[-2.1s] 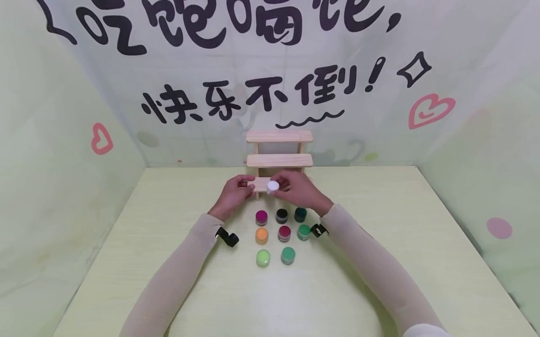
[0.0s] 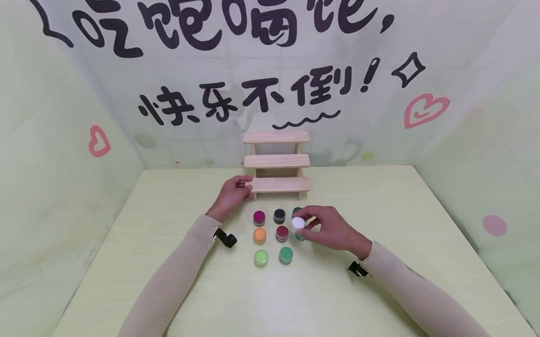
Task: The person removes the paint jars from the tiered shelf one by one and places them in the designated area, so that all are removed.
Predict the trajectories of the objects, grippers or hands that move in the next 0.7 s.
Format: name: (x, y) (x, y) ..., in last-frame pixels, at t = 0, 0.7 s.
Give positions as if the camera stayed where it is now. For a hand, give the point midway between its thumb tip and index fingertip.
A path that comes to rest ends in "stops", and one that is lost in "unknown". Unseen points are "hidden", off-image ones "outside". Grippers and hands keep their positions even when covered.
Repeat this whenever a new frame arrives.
white paint jar: (298, 225) (306, 246)
right hand: (297, 229) (306, 250)

